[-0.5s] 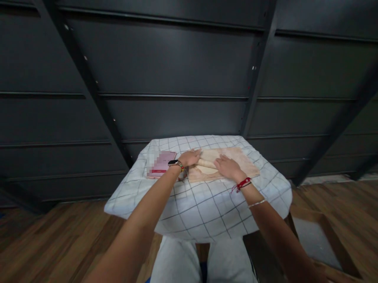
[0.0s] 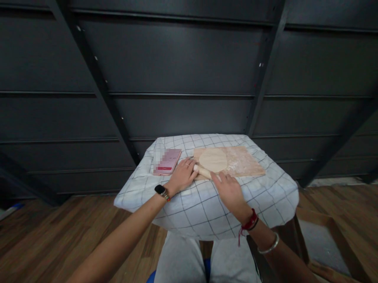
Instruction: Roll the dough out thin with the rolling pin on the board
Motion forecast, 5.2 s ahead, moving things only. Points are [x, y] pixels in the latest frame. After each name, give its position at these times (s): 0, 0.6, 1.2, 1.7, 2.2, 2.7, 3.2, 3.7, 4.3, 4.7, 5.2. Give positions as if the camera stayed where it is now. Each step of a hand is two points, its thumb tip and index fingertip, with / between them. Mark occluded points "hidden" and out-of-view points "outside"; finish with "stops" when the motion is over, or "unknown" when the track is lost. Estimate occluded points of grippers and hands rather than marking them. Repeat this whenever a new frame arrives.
wooden rolling pin: [207, 174] [215, 159] [212, 164] [211, 168] [217, 156] [213, 161] [212, 168] [214, 156] [214, 163] [213, 159] [214, 157]
left hand: [197, 171]/[197, 164] [206, 150]/[205, 153] [200, 160]/[199, 163] [200, 168]/[203, 163] [208, 150]/[208, 151] [203, 163]/[203, 161] [203, 164]/[202, 164] [207, 149]/[205, 151] [198, 161]/[203, 148] [196, 158]/[201, 144] [197, 152]/[198, 145]
right hand: [219, 183]/[212, 175] [221, 161]/[220, 157] [219, 166]/[225, 167] [220, 178]/[219, 170] [220, 155]/[220, 154] [219, 167]/[223, 161] [227, 174]/[220, 167] [219, 152]/[218, 150] [221, 167]/[224, 164] [223, 161]/[223, 158] [222, 159]/[225, 156]

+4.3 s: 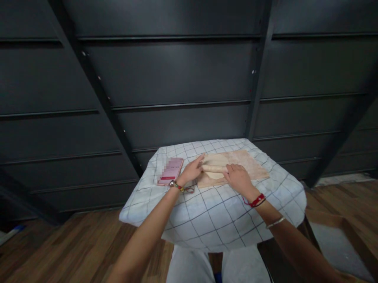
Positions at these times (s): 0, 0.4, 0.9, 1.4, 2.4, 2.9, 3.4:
left hand: [201, 168]/[205, 155] [199, 166]/[203, 151] [199, 159]/[199, 152] [201, 160]/[203, 153] [207, 159]/[207, 161] [210, 173]/[210, 169] [210, 160]/[207, 165]
right hand: [224, 173]/[227, 170] [226, 166]/[225, 163] [225, 164]/[227, 161] [226, 165]/[227, 163] [224, 156]/[223, 159] [229, 171]/[228, 171] [223, 158]/[222, 158]

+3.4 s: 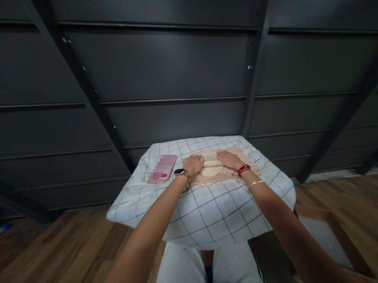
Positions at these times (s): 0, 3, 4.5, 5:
left hand: [203, 157]/[201, 162] [216, 178]/[213, 164] unknown
right hand: [217, 155]/[216, 155] [223, 167]/[223, 164] [213, 150]/[214, 150] unknown

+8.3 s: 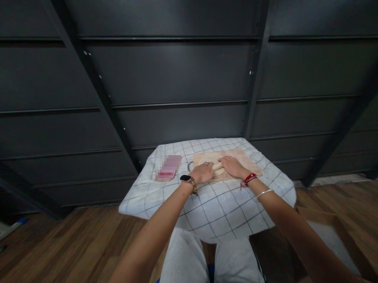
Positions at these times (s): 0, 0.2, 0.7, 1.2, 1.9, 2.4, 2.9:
wooden rolling pin: [213, 168] [212, 169] [211, 172] [212, 177] [210, 163] [209, 163] [207, 170]
right hand: [223, 162]/[218, 163] [223, 164]/[219, 164] [226, 169]/[221, 164] [228, 173]/[223, 168] [219, 159]/[217, 160] [213, 161]/[214, 158] [221, 171]/[218, 166]

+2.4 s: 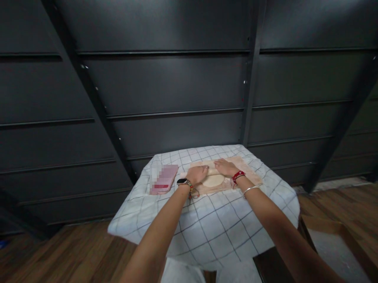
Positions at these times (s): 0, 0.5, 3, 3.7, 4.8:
wooden rolling pin: [208, 172] [206, 181] [208, 176] stops
right hand: [212, 170]/[213, 167] [220, 181]/[217, 175] [215, 174]/[215, 169] stops

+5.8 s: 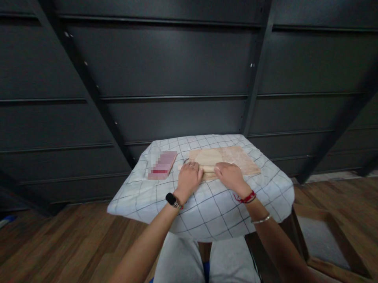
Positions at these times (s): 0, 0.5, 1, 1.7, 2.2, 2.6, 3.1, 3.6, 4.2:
wooden rolling pin: [206, 169] [203, 176] [204, 159] [195, 168] [204, 161] [200, 165] [199, 169] [207, 161] [203, 162]
left hand: [202, 167]/[199, 167] [195, 172]/[196, 168] [199, 151]/[197, 154] [192, 160]/[193, 162] [202, 151]/[203, 153] [197, 157]/[199, 159] [194, 161]/[197, 158] [204, 152]/[202, 155] [196, 156]/[199, 155]
right hand: [215, 167]/[217, 168] [221, 181]/[212, 176] [208, 160]/[209, 162] [204, 180]/[199, 171] [215, 166]/[208, 160] [210, 171]/[205, 163] [208, 178]/[201, 169] [217, 168]/[211, 162] [214, 174]/[211, 168]

